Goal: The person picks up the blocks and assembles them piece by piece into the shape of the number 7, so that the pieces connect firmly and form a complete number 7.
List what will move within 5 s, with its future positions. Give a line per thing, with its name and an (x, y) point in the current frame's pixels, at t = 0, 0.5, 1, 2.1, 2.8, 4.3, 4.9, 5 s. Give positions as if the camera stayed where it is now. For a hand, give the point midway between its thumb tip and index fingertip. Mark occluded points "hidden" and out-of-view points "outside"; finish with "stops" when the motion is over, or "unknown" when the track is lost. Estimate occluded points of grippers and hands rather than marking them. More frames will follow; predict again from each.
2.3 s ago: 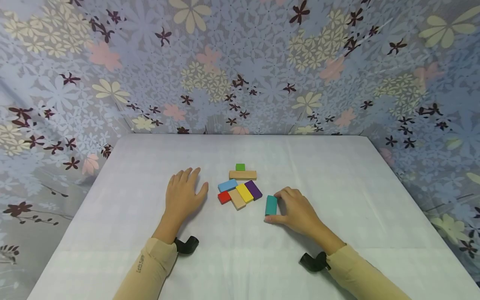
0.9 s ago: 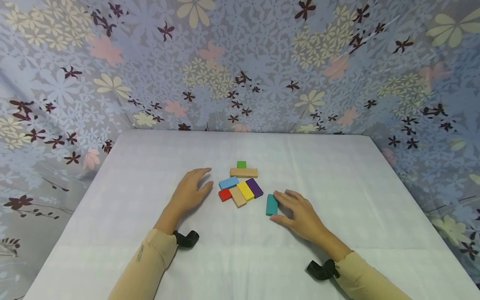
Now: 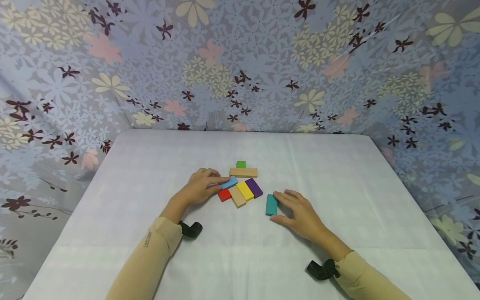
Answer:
light blue rectangular block: (229, 182) (223, 181) (224, 182) (221, 183) (219, 184) (265, 173) (273, 179) (273, 180)
left hand: (232, 183) (230, 182) (232, 182) (230, 183) (229, 183) (272, 173) (279, 179) (279, 180)

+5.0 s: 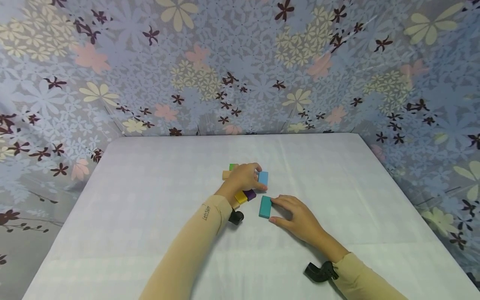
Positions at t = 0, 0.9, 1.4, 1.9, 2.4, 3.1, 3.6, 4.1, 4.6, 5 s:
light blue rectangular block: (263, 179) (266, 185) stops
left hand: (270, 179) (271, 181) (273, 184) (274, 185) (275, 191) (273, 199) stops
right hand: (276, 209) (277, 209) (277, 209) (277, 209) (278, 209) (285, 193) (284, 174) (264, 167) (250, 171) (251, 175)

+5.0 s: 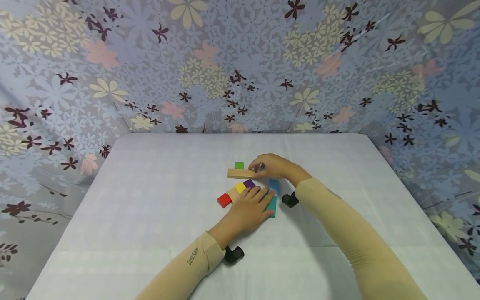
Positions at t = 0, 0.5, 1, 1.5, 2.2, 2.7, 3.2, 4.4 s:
long natural wood block: (241, 173) (247, 169) (252, 168) (257, 165) (263, 157) (279, 164) stops
right hand: (256, 174) (262, 167) (267, 164) (269, 162) (277, 159) (292, 163) (292, 165) (283, 162)

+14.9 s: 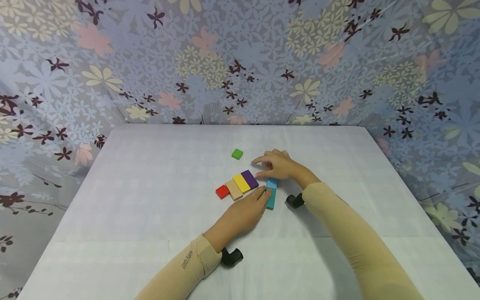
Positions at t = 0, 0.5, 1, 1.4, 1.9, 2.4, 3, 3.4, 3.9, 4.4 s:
purple rectangular block: (250, 179) (250, 179) (252, 180) (252, 180) (252, 179) (252, 180) (255, 183) (254, 187) (261, 217) (265, 221)
left hand: (275, 198) (272, 194) (257, 178) (257, 178) (258, 178) (258, 178) (261, 182) (262, 186) (269, 216) (274, 221)
right hand: (260, 169) (276, 157) stops

